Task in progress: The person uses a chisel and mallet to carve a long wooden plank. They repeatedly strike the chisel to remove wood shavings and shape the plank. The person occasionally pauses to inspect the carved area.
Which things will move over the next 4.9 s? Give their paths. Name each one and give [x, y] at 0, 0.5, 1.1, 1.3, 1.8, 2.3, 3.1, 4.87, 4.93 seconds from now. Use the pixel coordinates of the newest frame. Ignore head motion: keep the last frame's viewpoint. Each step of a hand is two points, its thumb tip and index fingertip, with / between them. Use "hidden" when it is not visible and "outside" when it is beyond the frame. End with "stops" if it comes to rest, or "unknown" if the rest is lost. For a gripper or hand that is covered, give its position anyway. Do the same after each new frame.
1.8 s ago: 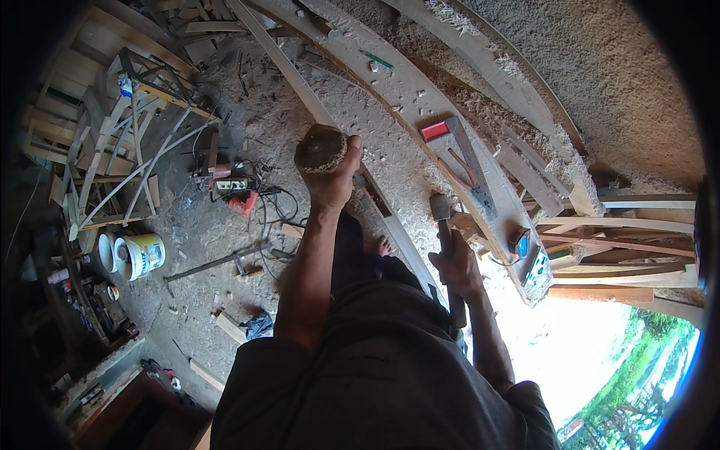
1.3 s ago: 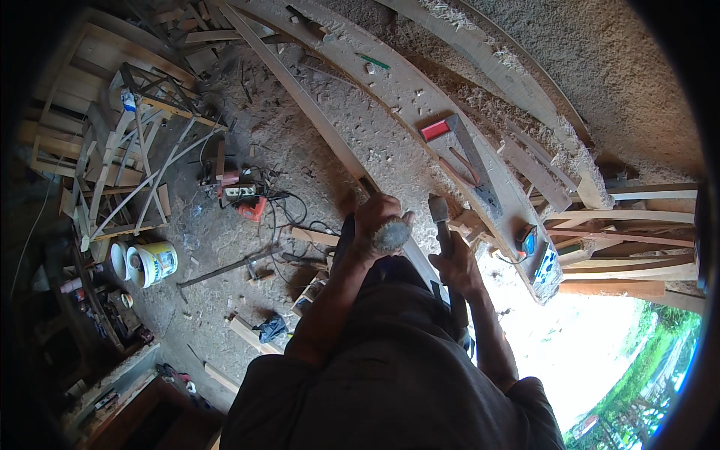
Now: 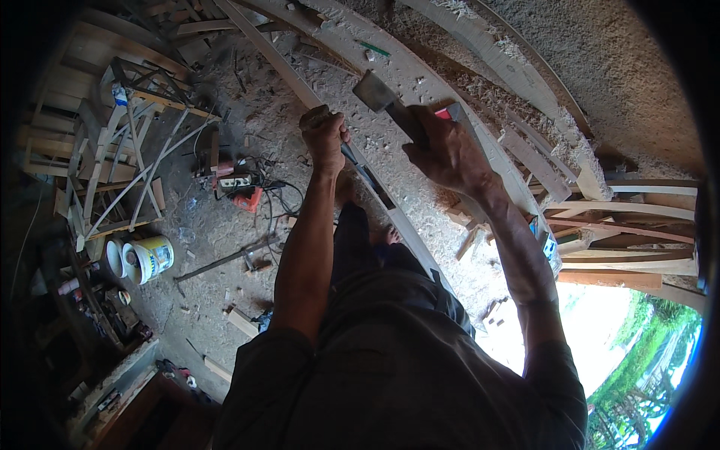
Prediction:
chisel with wooden handle: [333, 137] [337, 140] [344, 134] [275, 148] [319, 140] [322, 123] [346, 152] [327, 166] [322, 156]
hatchet used as a mallet: [407, 121] [302, 27] [427, 163] [463, 197] [470, 225] [455, 211] [359, 112] [433, 104] [426, 96]
left hand: [340, 115]/[336, 124] [346, 119]/[344, 128] [350, 114]/[347, 122] [273, 101]/[275, 115] [310, 100]/[314, 110] [340, 109]/[340, 116] [345, 122]/[341, 126] [369, 178]/[375, 144] [363, 168]/[370, 136]
right hand: [412, 149]/[410, 115] [335, 43]/[316, 26] [415, 182]/[423, 163] [448, 205]/[456, 191] [456, 233]/[464, 220] [441, 225]/[450, 205] [361, 123]/[326, 110] [427, 119]/[427, 94] [418, 110]/[417, 83]

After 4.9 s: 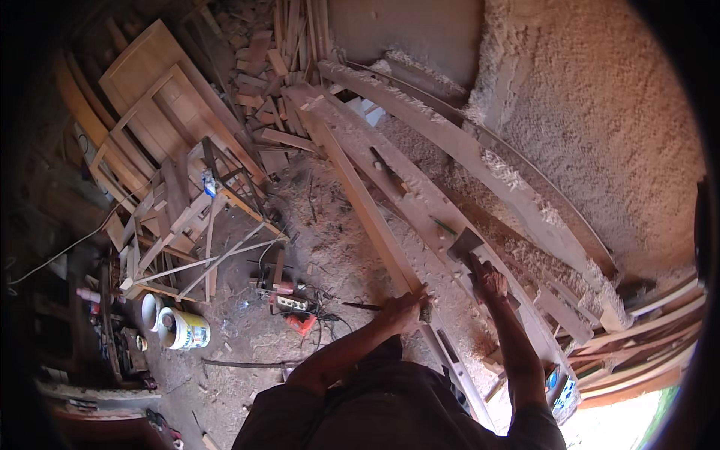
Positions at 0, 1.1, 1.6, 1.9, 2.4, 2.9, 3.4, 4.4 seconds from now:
chisel with wooden handle: [386, 308] [380, 254] [378, 254] [393, 254] [402, 257] [437, 265] [427, 165] [368, 134]
hatchet used as a mallet: [477, 265] [470, 246] stops
metal mortise lock: [565, 396] [565, 396] [562, 384] [565, 407] [486, 364] [467, 305] [462, 162] [401, 138]
left hand: [418, 323]/[427, 296] [383, 272]/[390, 245] [380, 270]/[389, 243] [389, 271]/[399, 248] [393, 271]/[404, 257] [421, 279]/[448, 277] [441, 176]/[435, 176] [380, 147]/[377, 143]
right hand: [469, 276]/[471, 252] [535, 381]/[547, 384] [549, 390]/[554, 393] [552, 402]/[549, 404] [457, 371]/[458, 372] [432, 317]/[436, 320] [459, 234]/[462, 235] [430, 232]/[434, 223]

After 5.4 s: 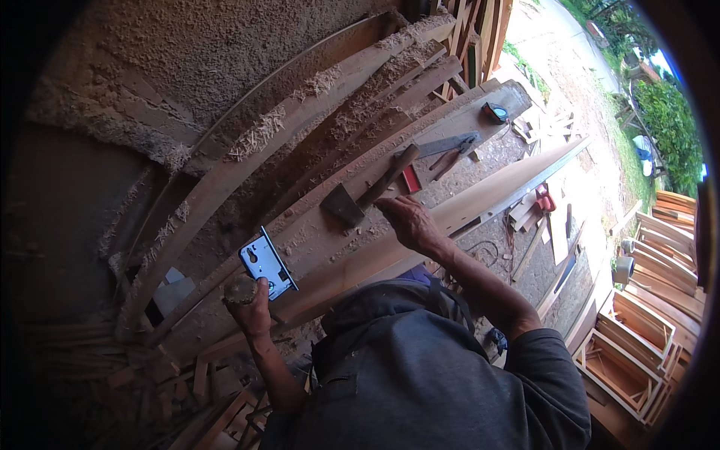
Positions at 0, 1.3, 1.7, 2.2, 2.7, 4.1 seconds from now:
chisel with wooden handle: [241, 292] [311, 259] [328, 253] [336, 245] [343, 232] [331, 235]
metal mortise lock: [267, 264] [340, 243] [359, 243] [374, 245] [384, 235] [371, 225]
green carpenter's pencil: hidden hidden hidden hidden [406, 222] [369, 238]
left hand: [262, 277]/[260, 280] [336, 257]/[326, 259] [351, 259]/[342, 258] [361, 256]/[353, 248] [369, 243]/[363, 226] [350, 244]/[355, 217]
right hand: [390, 215]/[383, 205] [472, 224]/[473, 220] [472, 224]/[471, 222] [471, 223]/[470, 224] [427, 230]/[427, 233] [387, 244]/[388, 248]

